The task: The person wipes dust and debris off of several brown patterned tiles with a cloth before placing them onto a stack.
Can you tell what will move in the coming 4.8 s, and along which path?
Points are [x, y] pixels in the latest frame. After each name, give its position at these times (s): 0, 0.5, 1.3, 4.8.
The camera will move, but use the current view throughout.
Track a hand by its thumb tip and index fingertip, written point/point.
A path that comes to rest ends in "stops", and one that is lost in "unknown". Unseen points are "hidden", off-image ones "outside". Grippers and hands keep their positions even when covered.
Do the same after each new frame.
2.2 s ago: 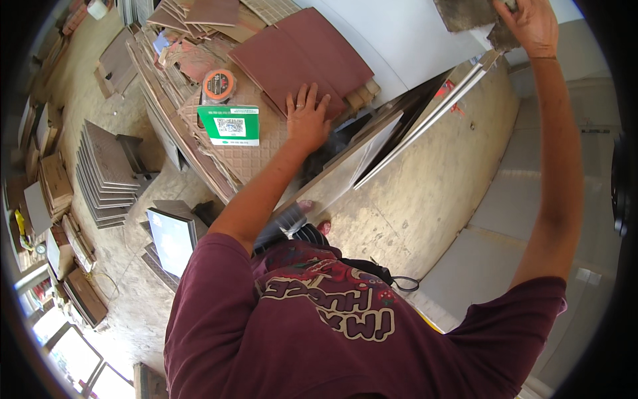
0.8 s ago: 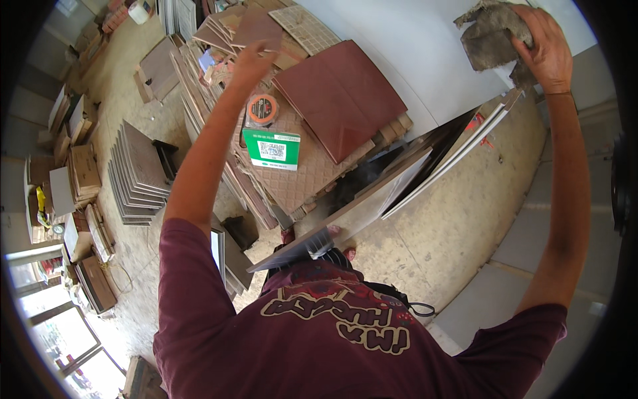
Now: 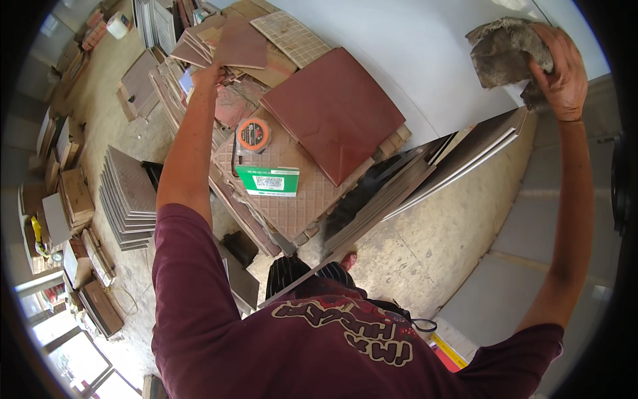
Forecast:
brown patterned tile: [242, 44] [238, 45] [234, 44] [228, 39]
left hand: [223, 58]/[221, 67] [211, 58]/[206, 62] [284, 34]/[277, 40] [200, 42]/[203, 45]

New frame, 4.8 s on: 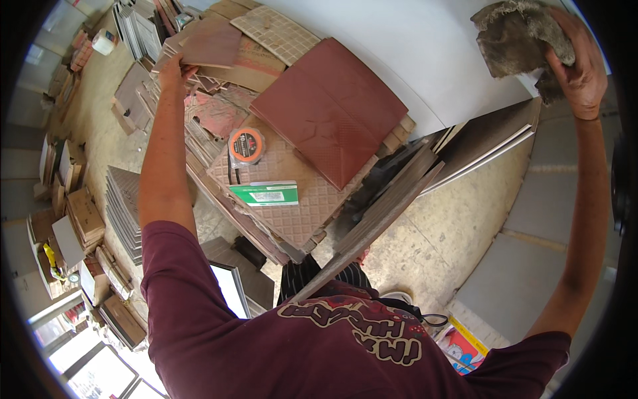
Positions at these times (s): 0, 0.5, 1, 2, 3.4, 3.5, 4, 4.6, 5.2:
gray-brown cloth: hidden hidden [528, 47] [459, 179] [445, 260] [467, 258] [368, 334] [382, 299] [524, 262]
brown patterned tile: [211, 44] [199, 36] [189, 22] [356, 228] [383, 269] [383, 268] [379, 231] [395, 294] [390, 278]
left hand: [181, 52]/[185, 54] [162, 35]/[169, 40] [144, 18]/[143, 31] [242, 302]/[269, 307] [358, 308]/[375, 283] [358, 309]/[375, 282] [345, 291]/[363, 272] [359, 321]/[388, 295] [349, 320]/[373, 283]

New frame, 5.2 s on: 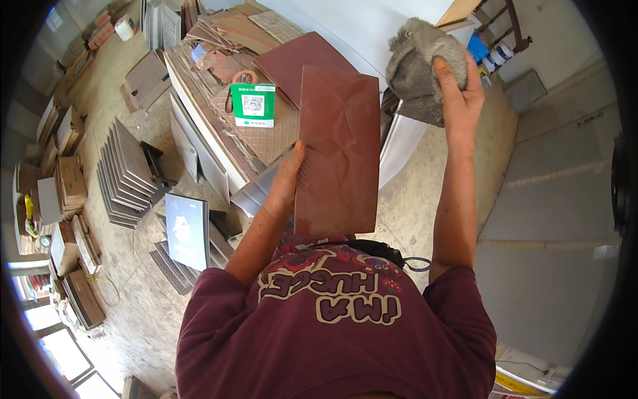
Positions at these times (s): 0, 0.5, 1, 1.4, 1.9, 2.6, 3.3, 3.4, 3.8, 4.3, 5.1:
gray-brown cloth: [421, 72] [331, 95] [331, 143] [330, 83] [315, 154] [411, 82] [333, 113] [334, 113] [341, 140] [349, 136] [327, 148]
brown patterned tile: [338, 150] [345, 165] [325, 125] [351, 164] [331, 115] [333, 121] [320, 104] [321, 104] [341, 130] [349, 134] [378, 122]
left hand: [298, 139]/[322, 141] [307, 139]/[333, 142] [281, 125]/[313, 123] [310, 138]/[336, 143] [270, 123]/[313, 115] [298, 123]/[317, 118] [290, 124]/[308, 116] [289, 124]/[306, 117] [296, 115]/[317, 117] [303, 99]/[299, 73] [330, 153]/[333, 126]
right hand: [441, 61]/[452, 44] [344, 128]/[341, 94] [359, 170]/[349, 139] [341, 93]/[337, 62] [342, 187]/[324, 160] [406, 107]/[421, 74] [315, 163]/[321, 118] [318, 167]/[327, 119] [397, 102]/[373, 101] [405, 116]/[390, 111] [424, 127]/[412, 119]

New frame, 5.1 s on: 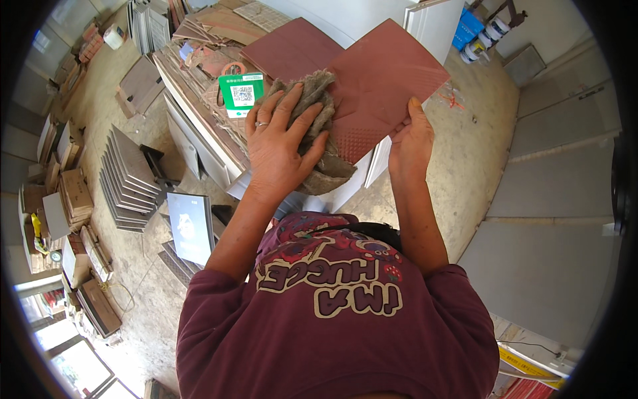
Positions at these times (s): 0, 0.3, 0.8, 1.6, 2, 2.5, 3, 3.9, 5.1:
gray-brown cloth: [314, 130] [279, 149] [305, 154] [280, 207] [271, 205] [239, 197] [255, 165] [339, 136] [365, 144]
brown patterned tile: [367, 100] [366, 97] [377, 96] [328, 113] [310, 110] [260, 101] [256, 70] [280, 62] [312, 64]
left hand: [319, 135]/[318, 106] [259, 125]/[255, 116] [300, 137]/[293, 110] [275, 166]/[287, 158] [262, 163]/[271, 156] [217, 156]/[224, 150] [224, 132]/[230, 125] [250, 128]/[253, 111] [201, 120]/[270, 98]
right hand: [416, 100]/[403, 94] [431, 98]/[412, 92] [428, 103]/[416, 97] [391, 90]/[379, 83] [373, 82]/[357, 78] [317, 97]/[293, 107] [300, 108]/[284, 108] [351, 123]/[336, 114] [366, 141]/[354, 116]

